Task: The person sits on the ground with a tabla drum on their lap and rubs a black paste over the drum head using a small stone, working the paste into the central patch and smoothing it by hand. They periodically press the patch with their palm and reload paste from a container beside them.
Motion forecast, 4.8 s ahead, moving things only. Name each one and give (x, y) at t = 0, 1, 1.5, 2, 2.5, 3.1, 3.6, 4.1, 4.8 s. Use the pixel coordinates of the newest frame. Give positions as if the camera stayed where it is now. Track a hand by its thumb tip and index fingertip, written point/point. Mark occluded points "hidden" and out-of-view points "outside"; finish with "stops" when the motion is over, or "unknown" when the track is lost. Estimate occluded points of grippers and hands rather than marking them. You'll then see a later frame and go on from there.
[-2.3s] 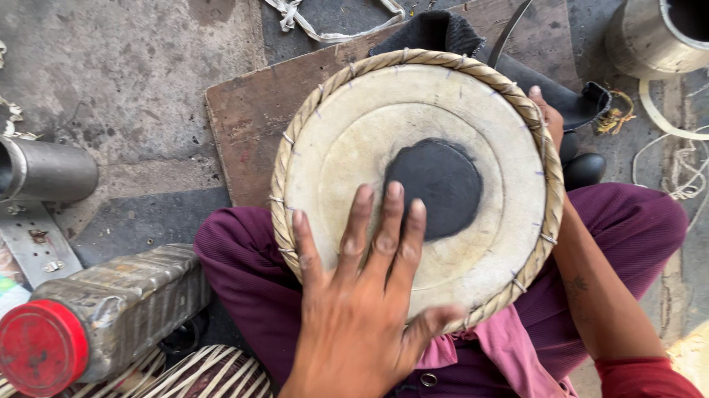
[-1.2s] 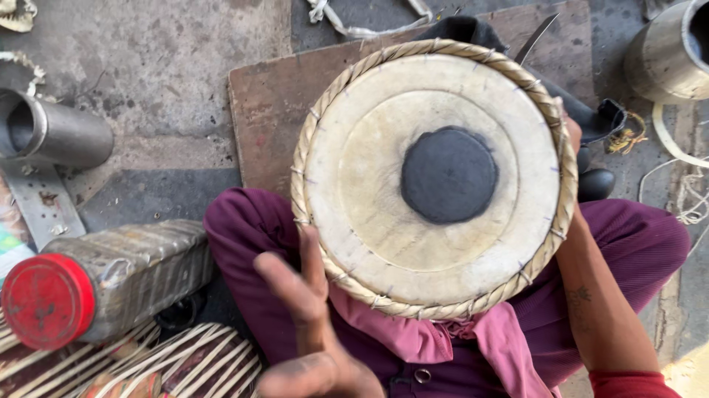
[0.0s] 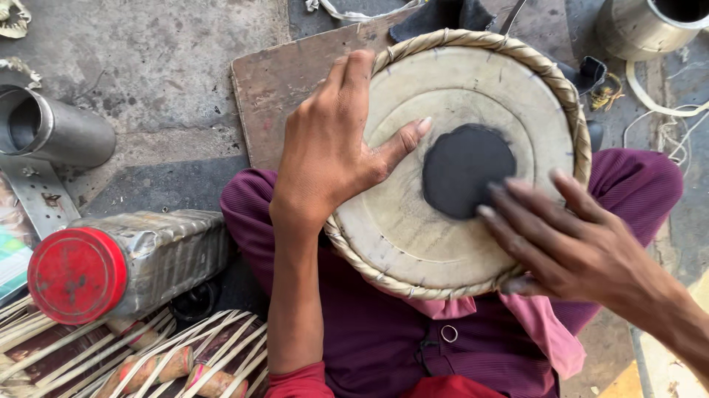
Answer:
tabla drum with black central patch: (454, 164) (496, 168) (483, 191) (473, 189) (462, 171) (473, 143) (455, 113) (451, 116) (441, 126)
pink cloth: (487, 312) (487, 312) (487, 312) (487, 312) (487, 312) (487, 312) (487, 312) (487, 312) (457, 281)
left hand: (424, 124)/(372, 61) (427, 139)/(358, 53) (426, 139)/(353, 55) (427, 146)/(350, 53) (420, 152)/(343, 58) (406, 130)/(347, 49) (422, 76)/(364, 24) (311, 145)/(308, 135) (370, 259)/(370, 242)
right hand: (517, 267)/(498, 226) (562, 283)/(565, 243) (514, 256)/(505, 222) (586, 284)/(608, 251) (591, 275)/(613, 243) (545, 147)/(554, 133) (540, 142)/(550, 135) (555, 137)/(542, 125) (519, 186)/(521, 171)

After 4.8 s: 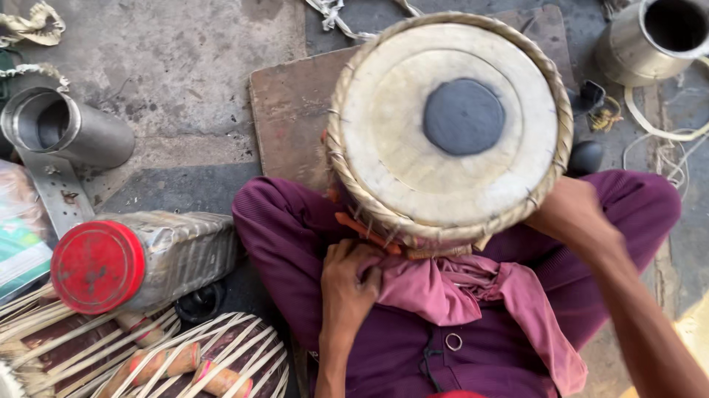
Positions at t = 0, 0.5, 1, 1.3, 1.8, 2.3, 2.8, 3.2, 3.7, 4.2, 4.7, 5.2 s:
tabla drum with black central patch: (450, 130) (450, 130) (450, 130) (450, 130) (450, 130) (450, 130) (450, 130) (450, 130) (450, 130) (450, 130) (452, 138) (485, 111)
pink cloth: (460, 287) (461, 300) (446, 307) (449, 313) (450, 309) (452, 298) (451, 298) (443, 301) (467, 273) stops
smooth black stone: hidden hidden hidden (637, 279) (625, 278) (613, 276) (632, 237) (580, 229) (545, 279) (537, 254) (513, 194) (495, 147)
left hand: (374, 266)/(375, 250) (378, 302)/(379, 296) (326, 312)/(315, 289) (338, 306)/(307, 280) (305, 295)/(304, 284) (326, 259)/(321, 250) (365, 269)/(362, 255) (360, 268)/(357, 255) (548, 326)/(505, 254) (527, 291)/(493, 246) (398, 200)/(400, 174) (438, 162)/(444, 153)
right hand: (521, 202)/(523, 188) (567, 326)/(550, 300) (602, 281)/(597, 255) (586, 276)/(596, 244) (528, 295)/(517, 259) (594, 262)/(606, 233) (699, 269)/(652, 198) (674, 198)/(568, 203) (624, 278)/(568, 237) (648, 147)/(562, 175) (520, 25)/(480, 42) (529, 60)/(496, 66)

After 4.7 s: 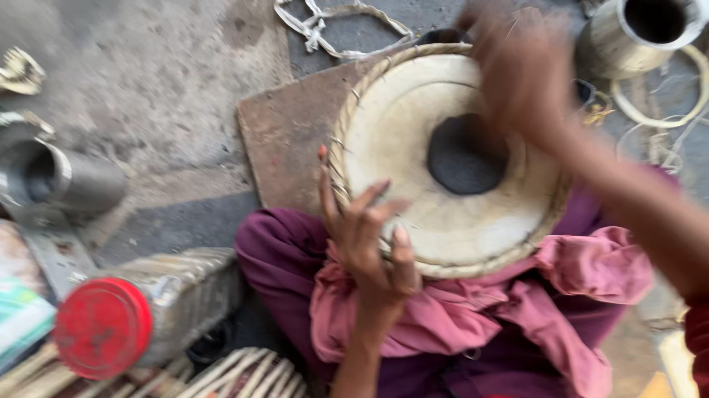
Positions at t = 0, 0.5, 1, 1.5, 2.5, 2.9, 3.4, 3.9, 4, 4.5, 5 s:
tabla drum with black central patch: (452, 160) (481, 132) (482, 120) (485, 122) (475, 126) (486, 118) (491, 114) (491, 117) (486, 120) (477, 126) (455, 171)
smooth black stone: (518, 206) (493, 159) (489, 99) (512, 84) (562, 52) (515, 169) (502, 40) hidden hidden hidden (584, 124)
left hand: (403, 224)/(402, 197) (440, 183)/(443, 171) (447, 159)/(450, 156) (451, 169)/(429, 121) (449, 163)/(436, 131) (457, 176)/(438, 150) (449, 156)/(421, 138) (463, 152)/(435, 144) (462, 157)/(426, 152) (390, 195)/(345, 194) (353, 205)/(306, 169)
right hand: (506, 39)/(467, 57) (518, 72)/(484, 77) (525, 71)/(491, 73) (559, 28)/(521, 35) (576, 21)/(539, 24) (551, 94)/(521, 79) (530, 53)/(503, 41) (521, 17)/(492, 9) (514, 24)/(488, 14) (513, 100)/(490, 75) (619, 101)/(565, 96)

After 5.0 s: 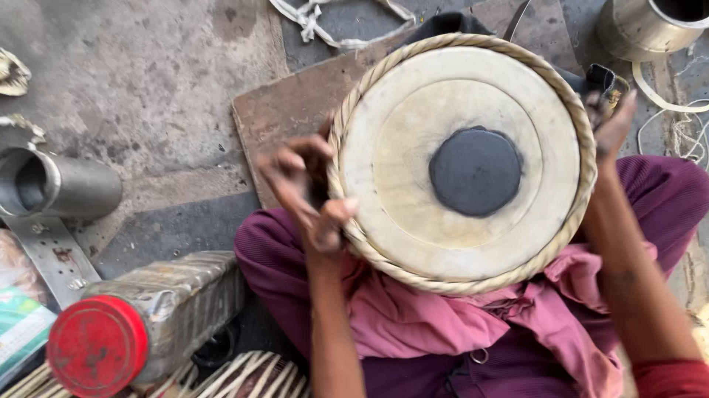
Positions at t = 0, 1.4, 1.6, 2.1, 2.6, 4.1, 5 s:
tabla drum with black central patch: (462, 164) (436, 164) (423, 164) (435, 158) (455, 155) (436, 155) (426, 142)
smooth black stone: (598, 108) (564, 110) (559, 108) (562, 106) (583, 199) (476, 200) hidden
left hand: (355, 206)/(304, 169) (540, 257)/(474, 167) (550, 291)/(475, 196) (527, 259)/(455, 184) (527, 258)/(505, 196) (405, 96)/(448, 142) (407, 37)/(392, 58)
right hand: (637, 82)/(577, 79) (593, 95)/(549, 110) (590, 95)/(551, 108) (601, 89)/(553, 102) (653, 109)/(601, 105) (599, 78)/(553, 83) (573, 97)/(522, 78)

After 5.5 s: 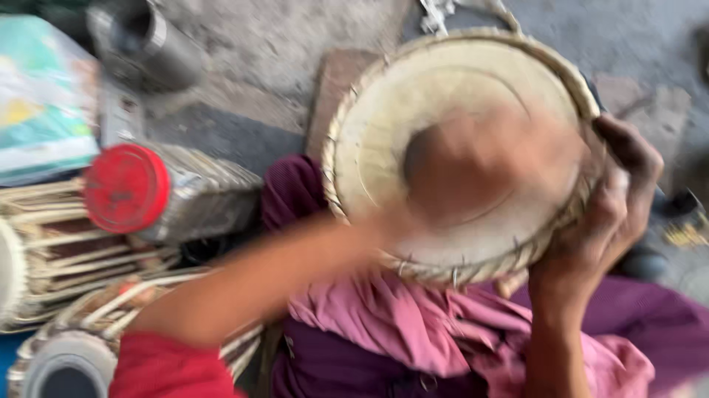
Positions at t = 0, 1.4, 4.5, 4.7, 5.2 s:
left hand: (536, 113)/(509, 121) (598, 163)/(565, 164) (539, 107)/(514, 116) (542, 155)/(517, 163) (439, 21)/(424, 41)
right hand: (619, 181)/(599, 137) (609, 176)/(614, 143) (577, 222)/(578, 201) (581, 230)/(579, 206) (569, 211)/(564, 198)

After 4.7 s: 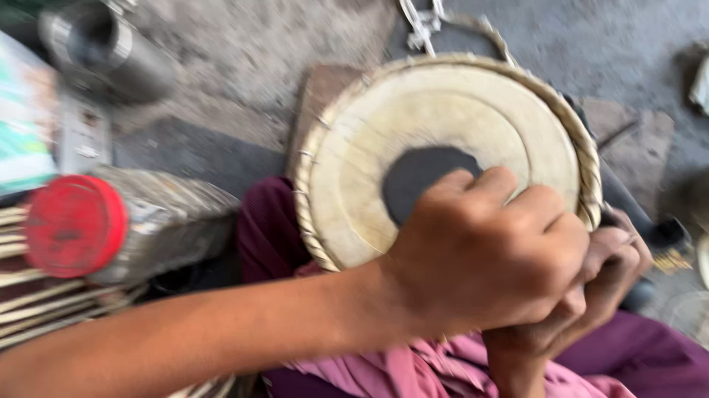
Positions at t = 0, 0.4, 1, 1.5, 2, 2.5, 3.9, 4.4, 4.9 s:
tabla drum with black central patch: (448, 182) (445, 186) (504, 240) (503, 243) (503, 243) (503, 243) (503, 243) (464, 195) (449, 176)
smooth black stone: hidden hidden hidden (446, 191) (421, 190) (427, 193) (437, 199) hidden hidden
left hand: (539, 198)/(511, 204) (426, 47)/(410, 67) (506, 150)/(481, 162) (479, 151)/(488, 139) (461, 148)/(446, 172) (455, 161)/(465, 158) (521, 199)/(494, 208) (612, 211)/(586, 210) (539, 137)/(512, 138)
right hand: (581, 282)/(576, 250) (567, 259)/(559, 238) (627, 346)/(627, 332) outside/(660, 359) (591, 355)/(577, 309) (596, 340)/(586, 289) (674, 370)/(678, 321) (677, 270)/(652, 223) (621, 240)/(602, 213)

